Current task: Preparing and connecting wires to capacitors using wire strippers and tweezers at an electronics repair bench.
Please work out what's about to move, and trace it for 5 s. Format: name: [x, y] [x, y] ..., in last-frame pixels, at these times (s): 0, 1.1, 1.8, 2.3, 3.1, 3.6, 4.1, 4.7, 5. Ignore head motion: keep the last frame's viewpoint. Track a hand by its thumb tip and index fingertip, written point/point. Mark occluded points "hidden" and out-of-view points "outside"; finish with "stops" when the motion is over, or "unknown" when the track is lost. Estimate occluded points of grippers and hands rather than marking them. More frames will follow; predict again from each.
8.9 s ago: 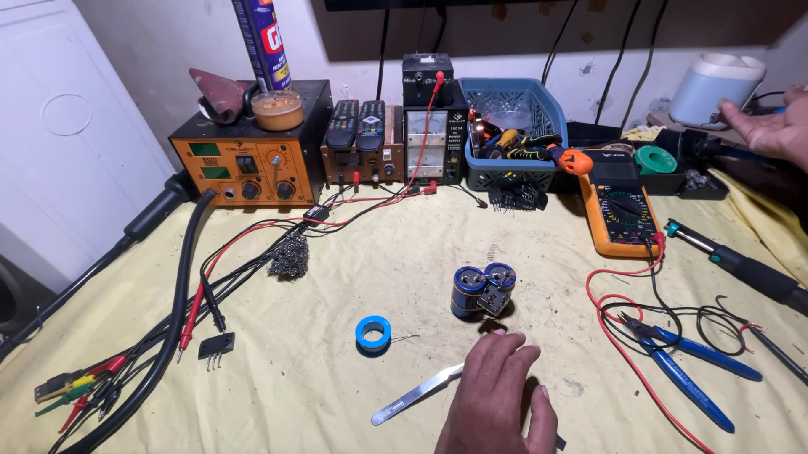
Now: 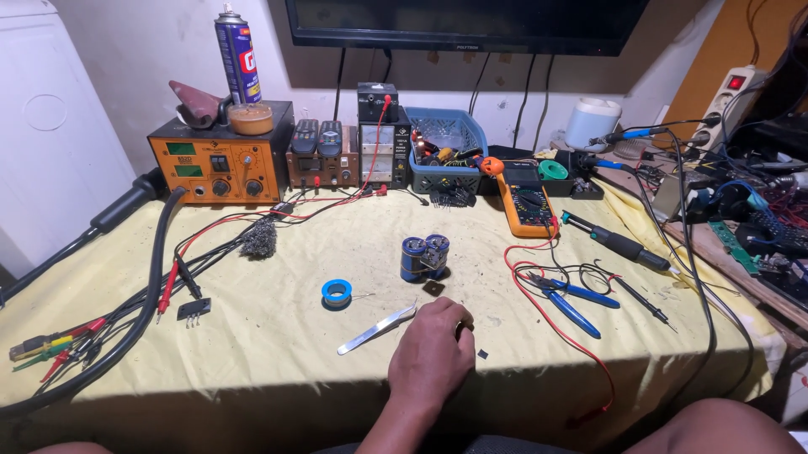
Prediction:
small blue solder spool: [336, 294] [336, 294] [337, 290] [328, 284] [315, 273] stops
left hand: [461, 330]/[468, 329] [462, 319]/[468, 308] [348, 301]/[343, 278] [364, 267]/[359, 246] [417, 284]/[409, 256] [419, 275]/[408, 253] [420, 274]/[408, 254] [417, 280]/[409, 253] [419, 291]/[404, 250]
right hand: [766, 390]/[749, 382] [576, 272]/[565, 277] [430, 281]/[429, 255] [432, 284]/[432, 258] [429, 287]/[430, 259] [429, 280]/[433, 249] [431, 281]/[435, 249] [429, 284]/[429, 259] [434, 286]/[432, 258]

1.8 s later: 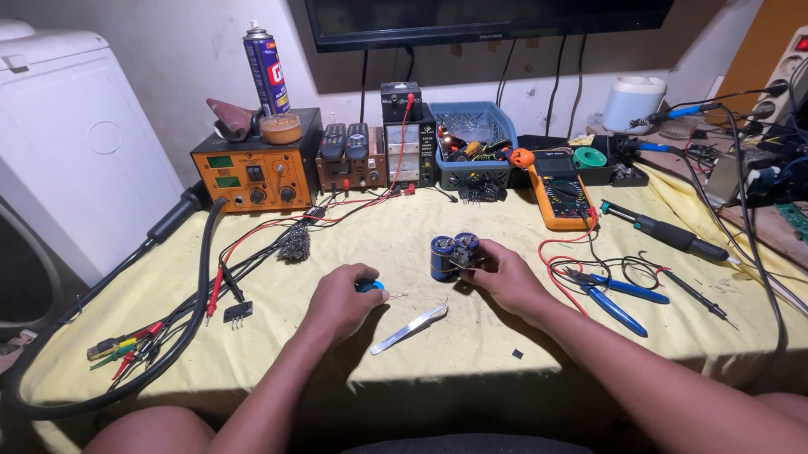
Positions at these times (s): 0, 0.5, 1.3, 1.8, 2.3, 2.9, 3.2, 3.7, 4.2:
small blue solder spool: [369, 288] [360, 281] [347, 272] stops
left hand: [380, 297]/[375, 275] [394, 264]/[389, 244] [447, 280]/[438, 252] [448, 271]/[438, 249] [450, 269]/[437, 250] [447, 275]/[438, 249] [449, 287]/[434, 246] [446, 281]/[415, 235] [448, 280]/[439, 255]
right hand: [460, 276]/[459, 251] [462, 279]/[462, 253] [459, 283]/[460, 254] [459, 276]/[463, 244] [461, 276]/[465, 244] [459, 280]/[459, 254] [465, 281]/[462, 253] [465, 282]/[474, 243] [462, 282]/[473, 240]

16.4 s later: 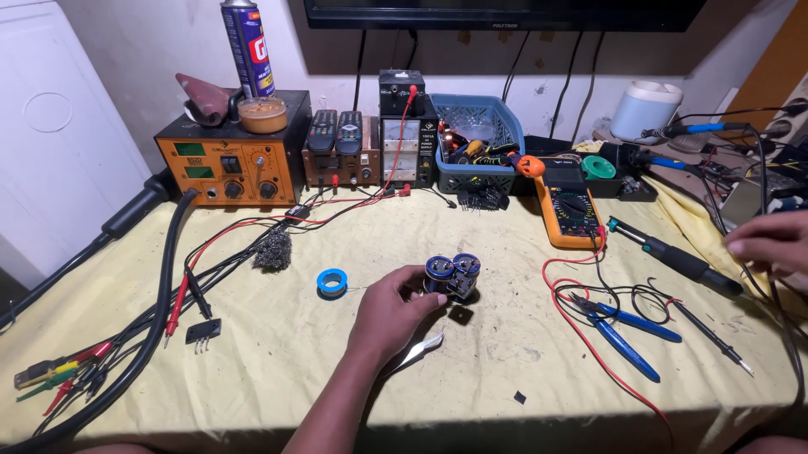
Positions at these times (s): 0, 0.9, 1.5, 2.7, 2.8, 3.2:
short red wire: hidden [678, 291] [504, 317] [456, 312] [455, 308] [448, 308]
left hand: [440, 298]/[436, 274] [441, 307]/[433, 274] [495, 307]/[482, 309] [441, 315]/[444, 306] [439, 308]/[444, 303] [437, 318]/[423, 295]
right hand: [732, 247]/[722, 243] [687, 285]/[692, 297] [518, 318]/[512, 313] [470, 314]/[462, 311] stops

